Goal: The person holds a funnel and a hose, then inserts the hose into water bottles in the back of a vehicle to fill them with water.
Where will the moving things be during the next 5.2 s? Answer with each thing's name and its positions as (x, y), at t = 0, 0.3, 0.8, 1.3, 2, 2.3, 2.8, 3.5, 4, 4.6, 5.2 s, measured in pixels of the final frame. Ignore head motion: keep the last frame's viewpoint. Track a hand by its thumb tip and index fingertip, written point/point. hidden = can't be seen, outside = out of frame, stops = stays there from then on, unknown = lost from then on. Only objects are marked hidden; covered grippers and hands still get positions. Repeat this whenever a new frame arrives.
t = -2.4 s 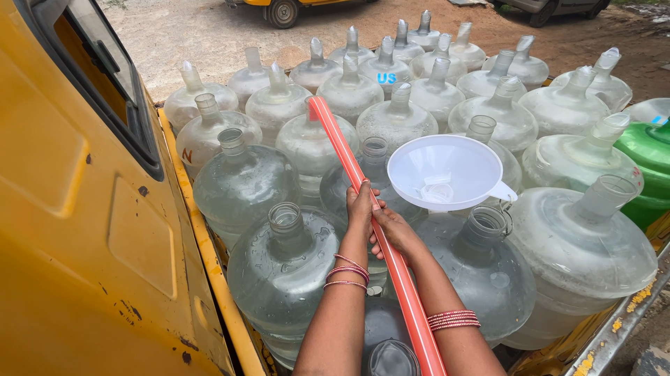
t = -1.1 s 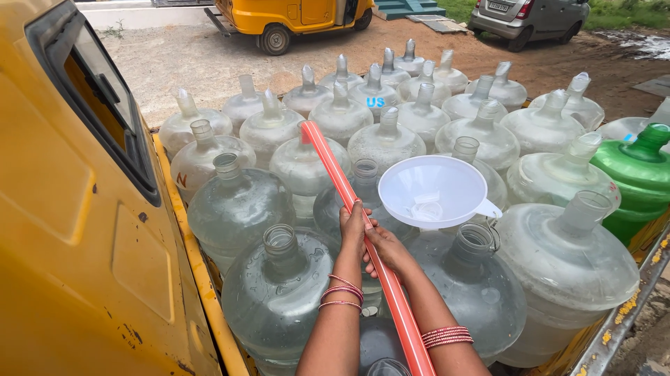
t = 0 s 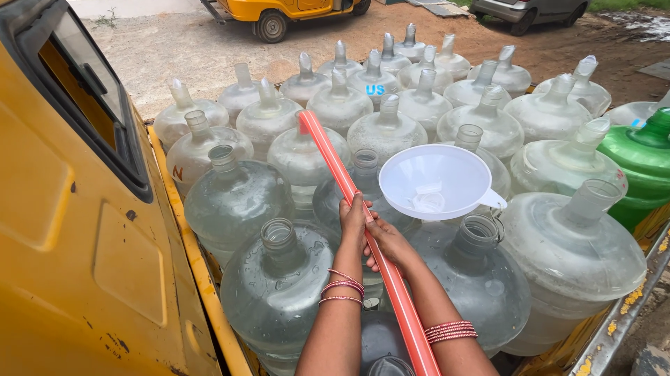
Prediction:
red hose with white stripes: (372, 237) (371, 236) (372, 237) (372, 236) (373, 238) (374, 241) (375, 248) (379, 251) (380, 247) (378, 243) (377, 240)

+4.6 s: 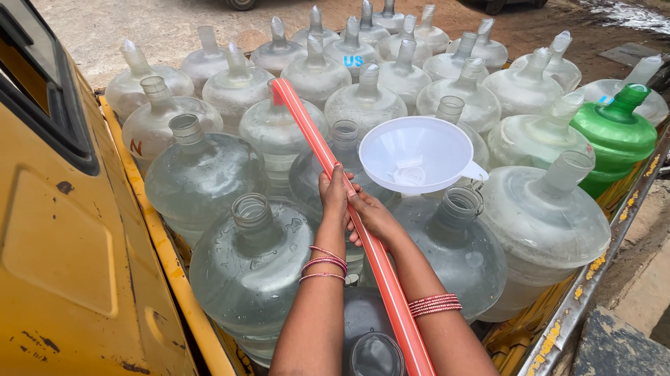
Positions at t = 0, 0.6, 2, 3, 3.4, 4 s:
red hose with white stripes: (358, 219) (357, 217) (355, 212) (356, 208) (356, 204) (357, 202)
left hand: (337, 164)/(339, 170) (337, 164)/(340, 171) (338, 167)/(340, 172) (337, 158)/(333, 155) (336, 154)/(313, 146) (344, 152)/(313, 138)

